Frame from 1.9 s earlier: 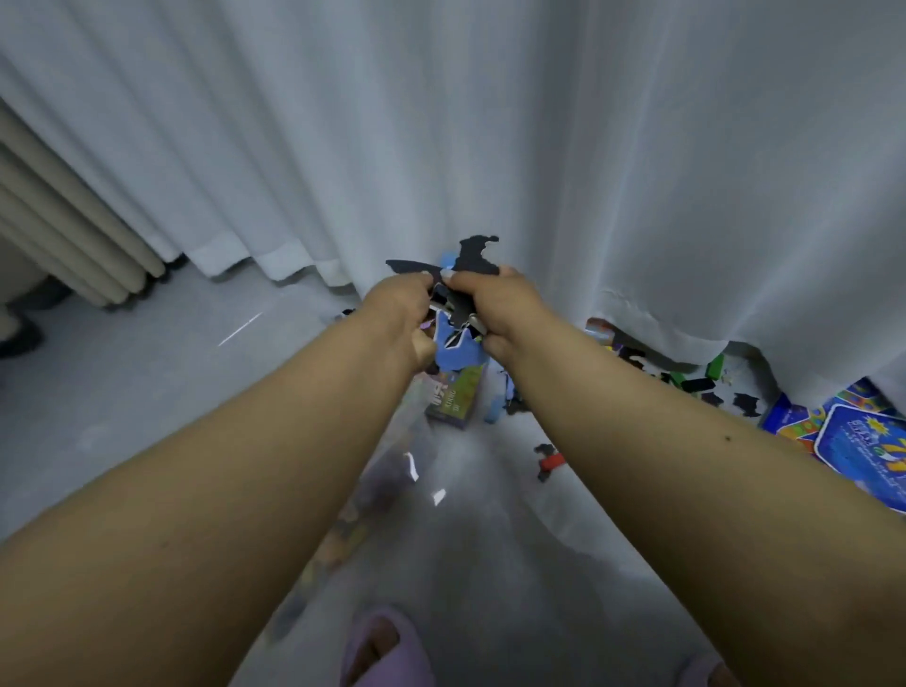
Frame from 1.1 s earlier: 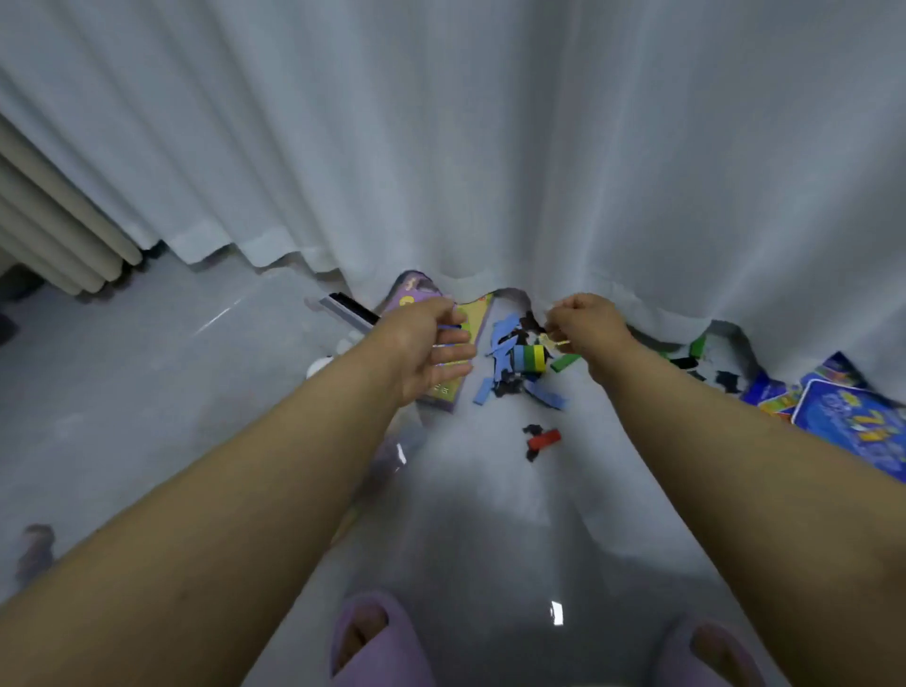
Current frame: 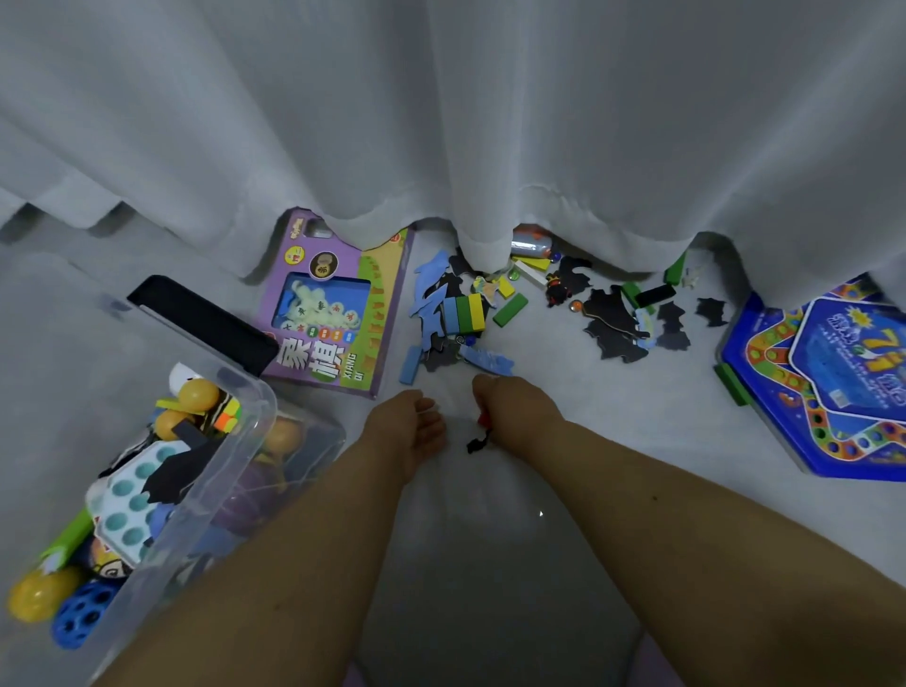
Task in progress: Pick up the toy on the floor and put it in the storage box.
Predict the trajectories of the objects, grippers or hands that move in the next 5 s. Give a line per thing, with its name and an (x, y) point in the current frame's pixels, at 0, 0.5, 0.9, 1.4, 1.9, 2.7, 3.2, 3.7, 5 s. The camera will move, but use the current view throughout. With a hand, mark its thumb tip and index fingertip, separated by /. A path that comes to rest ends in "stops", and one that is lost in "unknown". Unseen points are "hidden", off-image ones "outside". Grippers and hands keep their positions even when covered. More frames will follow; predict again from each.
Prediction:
red puzzle piece: (483, 424) (452, 405) (419, 396) (418, 385) (407, 382) (425, 372) (439, 370) hidden hidden
small blue puzzle piece: (487, 360) (483, 364) (479, 367) (409, 405) (398, 404) (413, 382) (432, 385) (440, 387) hidden
bunch of blue, green and yellow blocks: (464, 314) (464, 314) (464, 314) (464, 314) (473, 319) (485, 326) (469, 330) (466, 332) (165, 461)
left hand: (422, 396)/(437, 407) (430, 358)/(465, 358) (391, 362)/(430, 363) (413, 361)/(427, 360) (394, 359)/(412, 353) (405, 337)/(425, 330) (418, 346)/(429, 347) (416, 350)/(429, 357) outside
right hand: (491, 414)/(487, 405) (423, 382)/(430, 356) (483, 371)/(493, 359) (454, 342)/(471, 315) (419, 363)/(415, 305) (465, 322)/(518, 299) (447, 339)/(473, 311) (453, 339)/(477, 330) (183, 358)/(191, 345)

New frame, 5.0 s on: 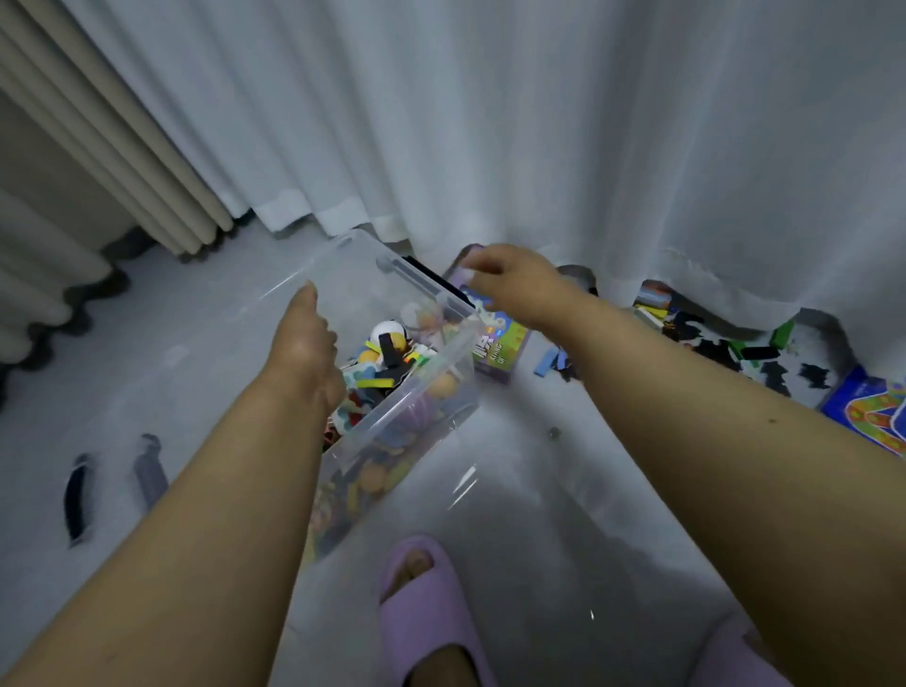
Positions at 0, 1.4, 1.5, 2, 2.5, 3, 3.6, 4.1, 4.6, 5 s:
handful of glass marbles: hidden hidden hidden (559, 378) (424, 265) hidden hidden hidden hidden hidden
bunch of black puzzle pieces with black block: (715, 353) (715, 353) (715, 353) (715, 353) (715, 353) (715, 353) (723, 355) (682, 360) (691, 333) (613, 333)
left hand: (316, 282)/(330, 316) (546, 428)/(547, 426) (553, 428)/(557, 427) (536, 351)/(568, 356) (422, 218)/(455, 236) (424, 218)/(456, 228) (600, 330)/(622, 342) (603, 348)/(622, 360) (596, 356)/(613, 367) (580, 343)/(612, 359)
right hand: (468, 274)/(463, 275) (628, 396)/(651, 363) (635, 390)/(642, 375) (552, 346)/(548, 356) (591, 255)/(587, 265) (659, 344)/(662, 347) (701, 372)/(752, 343) (687, 369)/(690, 345) (699, 353)/(707, 337) (611, 345)/(601, 326)

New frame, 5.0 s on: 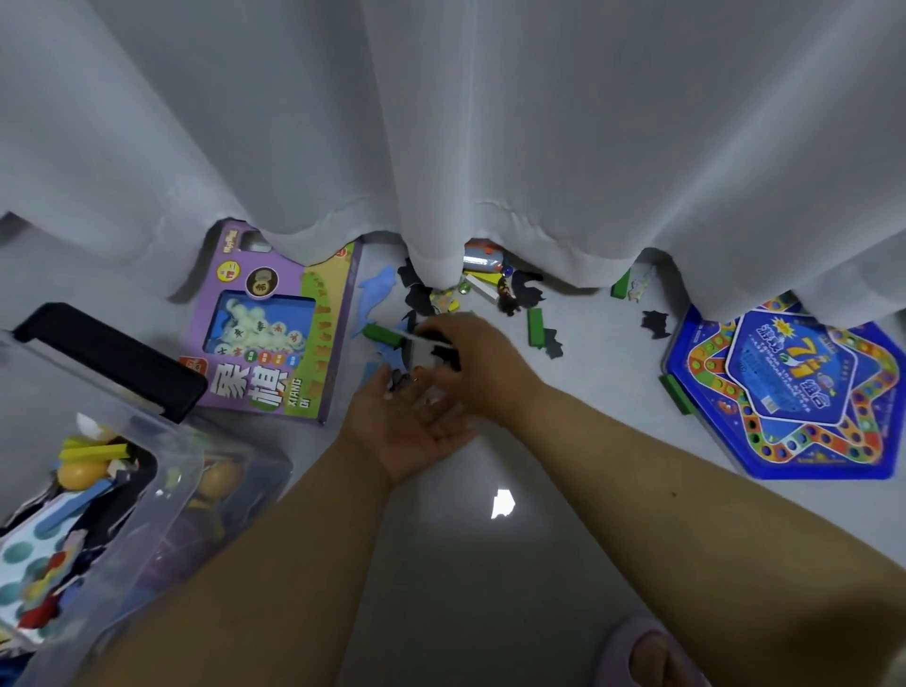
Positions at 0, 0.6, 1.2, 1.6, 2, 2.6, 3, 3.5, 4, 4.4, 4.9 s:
bunch of black puzzle pieces with black block: (436, 346) (410, 401) (464, 430) (461, 422) (495, 411) (416, 424) (414, 435) (376, 462) (364, 467) (371, 452) (372, 448)
white block: hidden hidden (601, 450) (544, 438) (475, 424) (398, 439) (396, 451) (356, 478) (342, 482) (349, 466) (348, 462)
green block: (677, 394) (677, 394) (677, 394) (677, 394) (668, 381) (667, 386) (657, 385) (444, 379) (420, 390) (428, 400) (440, 413)
left hand: (400, 360)/(446, 370) (381, 366)/(425, 353) (444, 390)/(484, 399) (457, 377)/(497, 384) (464, 367)/(502, 380) (401, 403)/(422, 377) (398, 420)/(422, 394) (349, 428)/(380, 424) (338, 434)/(365, 431) (346, 418)/(374, 417) (344, 413)/(371, 414)
right hand: (436, 363)/(420, 336) (492, 333)/(478, 326) (596, 443)/(613, 442) (466, 384)/(477, 385) (672, 385)/(690, 378) (671, 390)/(699, 389) (649, 388)/(664, 386) (439, 385)/(449, 373) (430, 394)/(424, 373) (405, 382)/(419, 333) (418, 383)/(429, 347)

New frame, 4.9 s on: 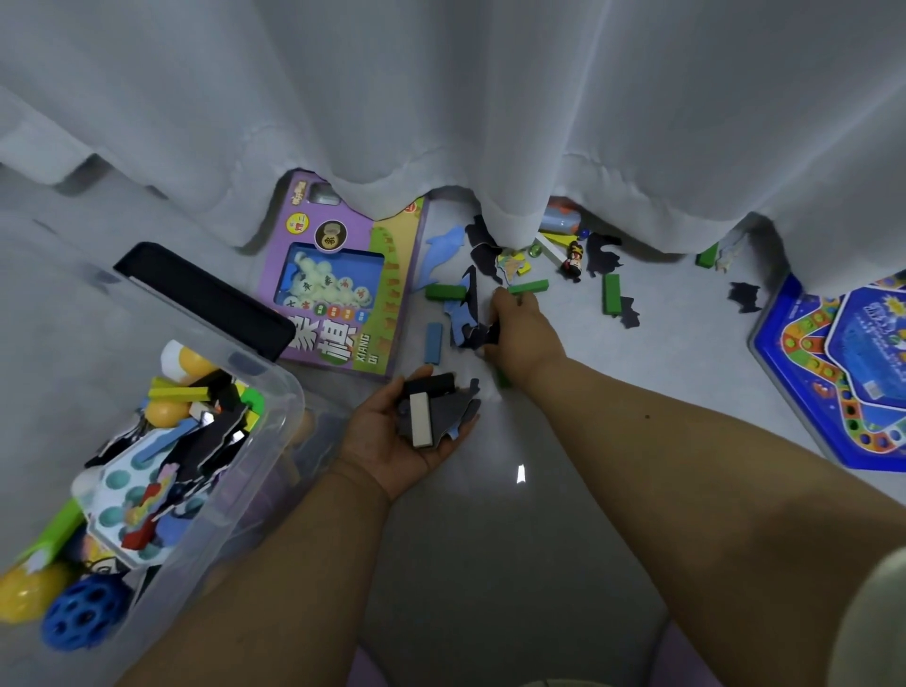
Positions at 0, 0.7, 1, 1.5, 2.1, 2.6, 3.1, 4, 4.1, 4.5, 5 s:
bunch of black puzzle pieces with black block: (440, 408) (449, 408) (186, 444) (137, 567) hidden hidden hidden hidden hidden hidden hidden
white block: (420, 419) (419, 437) (138, 491) hidden hidden hidden hidden hidden hidden hidden hidden
green block: (503, 378) (520, 333) (237, 414) hidden hidden hidden hidden hidden hidden hidden hidden
yellow block: hidden hidden hidden hidden hidden hidden hidden (499, 262) (496, 266) (479, 283) (151, 272)
left hand: (415, 371)/(447, 373) (391, 388)/(447, 374) (65, 458)/(135, 428) outside (455, 343)/(470, 347) (460, 316)/(471, 317) (426, 307)/(460, 307) (420, 316)/(449, 316) (422, 319)/(451, 319) (440, 326)/(457, 325) (105, 271)/(120, 245)
right hand: (484, 346)/(496, 310) (536, 297)/(550, 290) (314, 291)/(312, 288) (402, 326)/(389, 339) (574, 362)/(564, 356) (512, 280)/(497, 270) (445, 297)/(451, 299) (520, 256)/(516, 238) (513, 265)/(513, 242) (495, 294)/(493, 280) (119, 300)/(93, 259)

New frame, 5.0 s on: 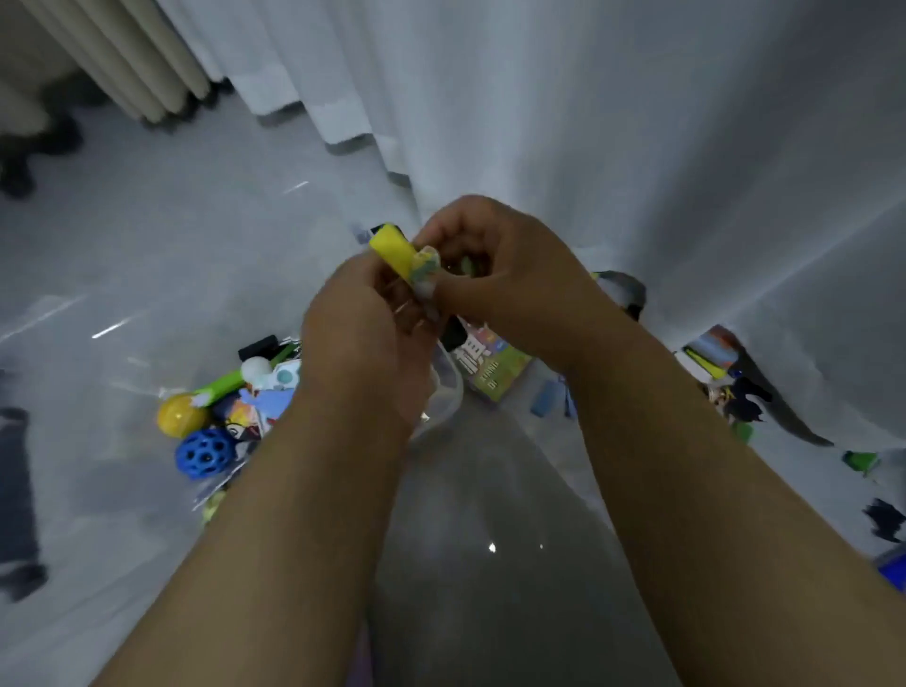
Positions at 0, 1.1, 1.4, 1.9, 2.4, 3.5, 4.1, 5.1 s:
yellow block: (398, 252) hidden hidden (309, 410) stops
grey and orange toy: (713, 347) hidden hidden hidden (654, 430) (679, 446) stops
blue dolphin puzzle piece: hidden hidden (608, 314) (610, 358) (593, 406) (583, 407) stops
left hand: (407, 257)/(432, 249) (652, 313)/(618, 327) (655, 318)/(617, 311) (635, 376)/(637, 359) (612, 437)/(624, 416) (603, 440)/(629, 473) (690, 400)/(711, 398) (673, 350)/(692, 364)
right hand: (415, 283)/(417, 252) (689, 371)/(707, 326) (680, 373)/(686, 325) (667, 419)/(679, 374) (641, 479)/(654, 433) (670, 487)/(683, 488) (748, 416)/(723, 396) (695, 355)/(692, 347)

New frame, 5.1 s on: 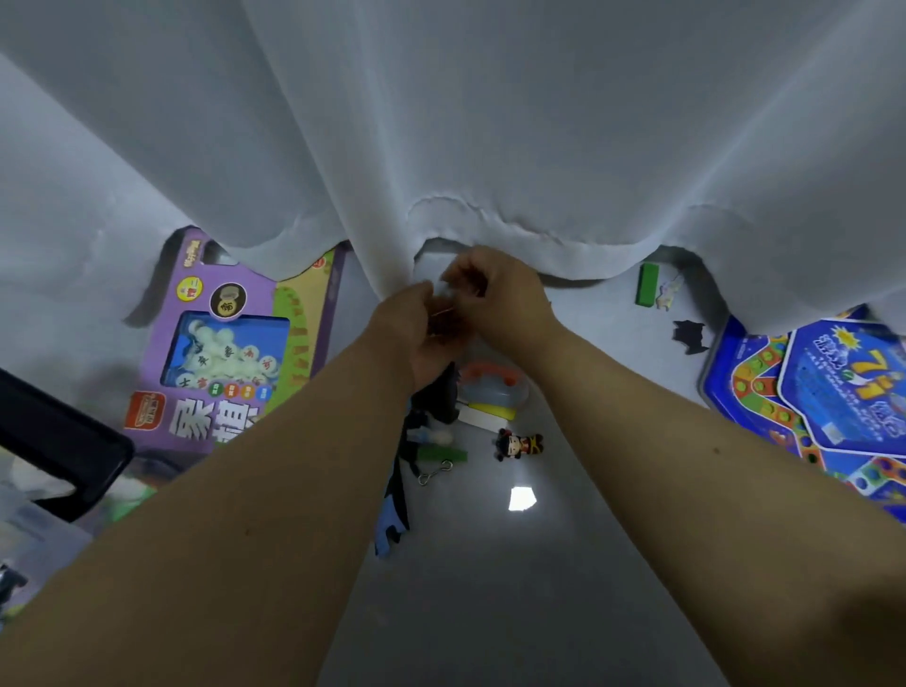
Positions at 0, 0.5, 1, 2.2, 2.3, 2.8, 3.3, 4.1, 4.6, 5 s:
grey and orange toy: (493, 384) (493, 384) (472, 392) hidden hidden (475, 367) (458, 327) outside stops
small cartoon figurine: (520, 445) (520, 445) (506, 454) (496, 485) stops
shark puzzle piece: (392, 513) (392, 513) (392, 513) (403, 513) (400, 514) (386, 486) (402, 402) (66, 532) stops
blue dolphin puzzle piece: (385, 404) (385, 404) (385, 404) (385, 404) (385, 404) (385, 404) (385, 404) (385, 404) (385, 404) (403, 392)
green block: (647, 285) (651, 274) (497, 364) hidden hidden hidden hidden hidden hidden hidden
black animal puzzle piece: (535, 308) (535, 308) (465, 354) (462, 360) stops
left hand: (437, 292)/(462, 295) (467, 304)/(491, 320) (411, 329)/(443, 348) (397, 473)/(363, 457) (395, 474)/(364, 460) (371, 468)/(369, 470) (326, 457)/(350, 483) unknown
right hand: (452, 287)/(446, 280) (611, 298)/(634, 275) (491, 406)/(483, 362) (453, 444)/(448, 378) (456, 441)/(447, 377) (472, 408)/(464, 365) (401, 377)/(387, 329) outside (482, 460)/(549, 379) (448, 464)/(481, 346)

